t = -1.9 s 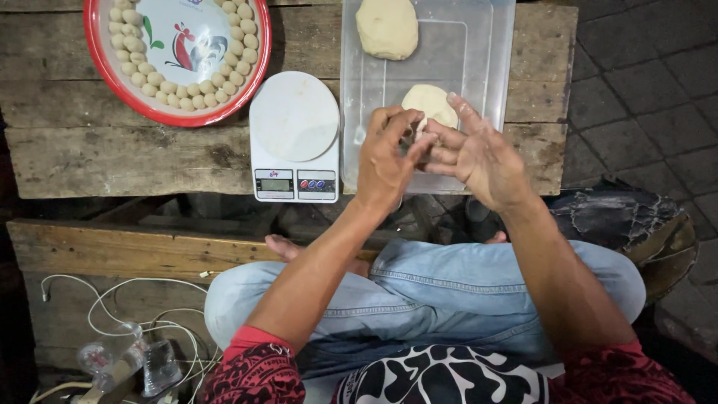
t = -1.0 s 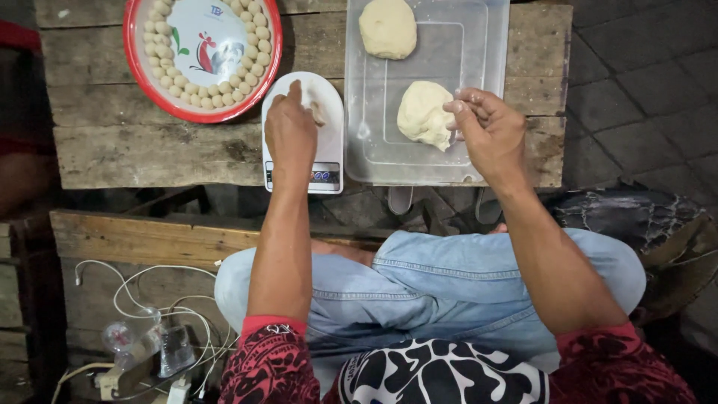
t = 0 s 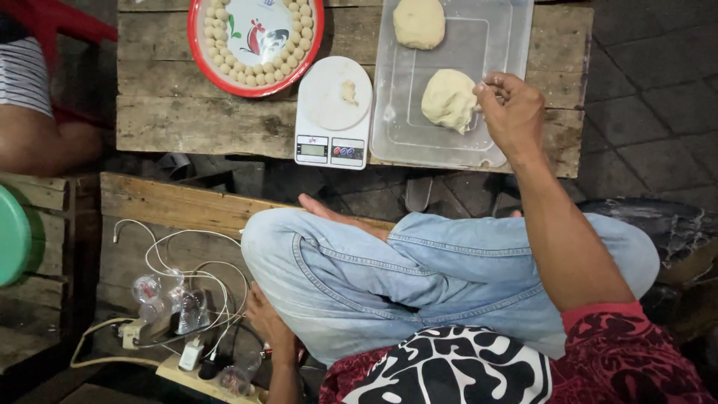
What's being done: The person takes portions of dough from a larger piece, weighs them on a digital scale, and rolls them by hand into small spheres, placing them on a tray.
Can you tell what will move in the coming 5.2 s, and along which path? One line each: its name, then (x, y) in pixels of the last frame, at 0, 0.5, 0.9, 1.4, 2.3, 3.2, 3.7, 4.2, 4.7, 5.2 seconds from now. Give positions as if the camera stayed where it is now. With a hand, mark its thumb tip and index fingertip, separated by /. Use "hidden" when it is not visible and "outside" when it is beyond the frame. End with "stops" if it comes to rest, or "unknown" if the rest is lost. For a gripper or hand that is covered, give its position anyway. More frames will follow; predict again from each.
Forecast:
small dough piece: (349, 92) (349, 92) (349, 92) (349, 92) (349, 92) hidden hidden (414, 100) (424, 106) (431, 101)
left hand: (274, 298)/(251, 282) (276, 288)/(259, 283) (274, 288)/(264, 284) (291, 288)/(268, 280) (235, 235)/(202, 223) unknown
right hand: (480, 87)/(484, 79) (477, 88)/(482, 79) (473, 90)/(475, 83) (470, 94)/(474, 85) (466, 97)/(470, 89) (446, 102)/(450, 103) (432, 96)/(434, 86) (422, 106)/(429, 88) (426, 104)/(435, 85) (436, 100)/(439, 93)

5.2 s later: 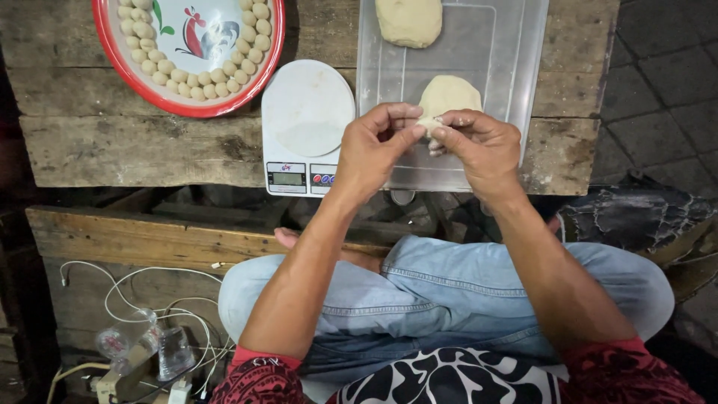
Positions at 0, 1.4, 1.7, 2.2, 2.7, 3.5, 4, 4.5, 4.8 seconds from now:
left hand: (424, 129)/(419, 109) (421, 126)/(414, 105) (423, 127)/(421, 118) (432, 128)/(425, 115) (423, 125)/(425, 126) (421, 126)/(419, 120) (432, 124)/(428, 123) (422, 128)/(426, 121) (424, 122)/(430, 130)

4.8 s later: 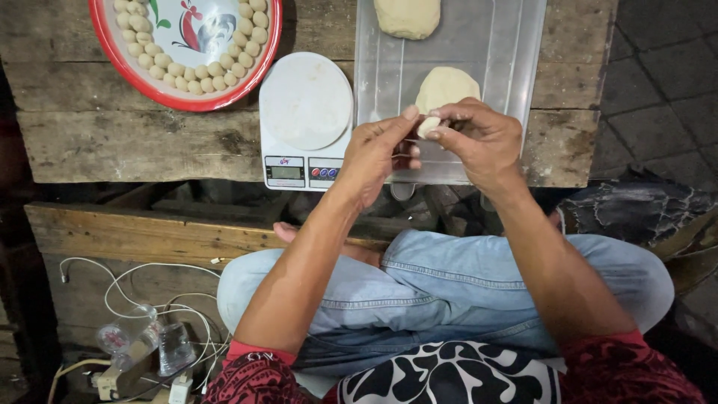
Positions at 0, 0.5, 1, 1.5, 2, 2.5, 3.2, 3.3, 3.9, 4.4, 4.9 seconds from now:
left hand: (422, 115)/(428, 123) (421, 122)/(416, 110) (429, 114)/(431, 124) (419, 119)/(417, 115) (432, 114)/(433, 125) (420, 117)/(419, 116) (424, 125)/(413, 109) (422, 124)/(417, 118) (422, 118)/(420, 109) (423, 114)/(427, 119) (422, 124)/(412, 106)

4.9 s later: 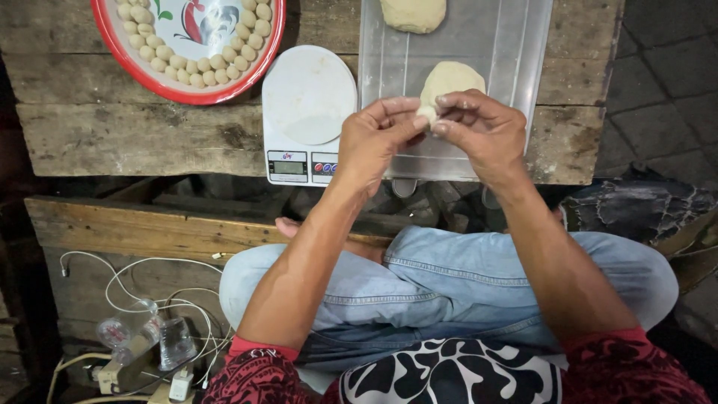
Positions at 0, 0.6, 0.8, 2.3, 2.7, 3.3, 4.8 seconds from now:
left hand: (427, 120)/(417, 102) (432, 110)/(432, 111) (423, 115)/(415, 99) (449, 202)/(446, 136) (423, 215)/(426, 128) (456, 159)/(449, 143) outside
right hand: (434, 124)/(442, 103) (431, 125)/(435, 113) (430, 124)/(437, 103) (438, 181)/(447, 103) (467, 158)/(471, 124) (402, 211)/(414, 126) (470, 90)/(478, 58)

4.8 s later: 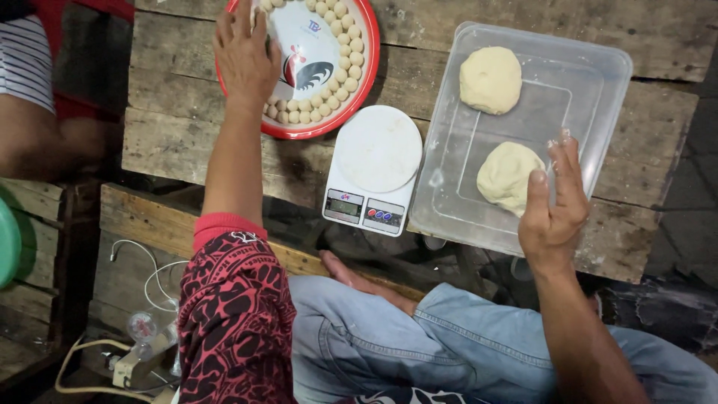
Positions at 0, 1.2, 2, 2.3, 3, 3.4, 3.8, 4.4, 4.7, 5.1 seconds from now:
large pale dough lump: (510, 177) (520, 173) (524, 178) (524, 178) (508, 171) (531, 175) (522, 180) (544, 175) (544, 197) (545, 155)
small dough piece: hidden (537, 192) (523, 172) (479, 166) (398, 156) stops
left hand: (272, 40)/(259, 12) (516, 207)/(535, 173) (541, 196)/(528, 153) (472, 151)/(472, 143) (470, 249)/(466, 209) (467, 237)/(468, 209) (475, 247)/(479, 221) (474, 248)/(481, 224) (475, 247)/(480, 223) (476, 251)/(484, 230)
right hand: (541, 173)/(553, 147) (536, 191)/(542, 180) (586, 180)/(568, 145) (574, 172)/(582, 149) (474, 182)/(485, 160) (527, 175)/(548, 154) (483, 209)/(480, 185) (543, 185)/(570, 166) (511, 228)/(550, 205) (518, 146)/(553, 113)

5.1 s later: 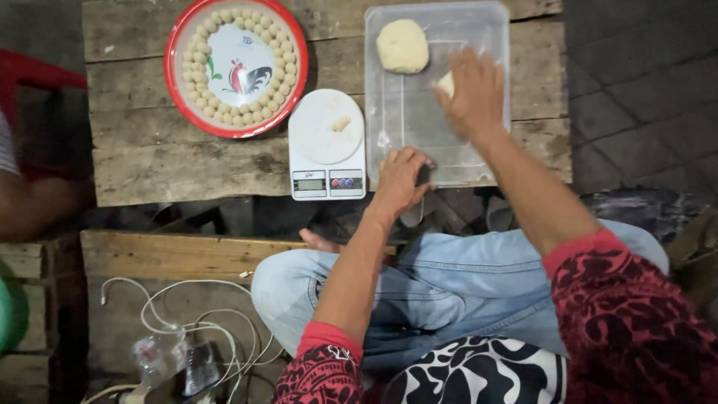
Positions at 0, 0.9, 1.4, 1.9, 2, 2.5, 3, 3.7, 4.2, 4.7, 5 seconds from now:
large pale dough lump: (458, 86) (454, 111) (454, 81) (462, 84) (464, 85) (460, 107) (456, 64) (454, 135) (449, 100) (452, 105) (454, 108)
right hand: (434, 84)/(453, 51) (425, 131)/(445, 95) (431, 70)/(464, 30) unknown

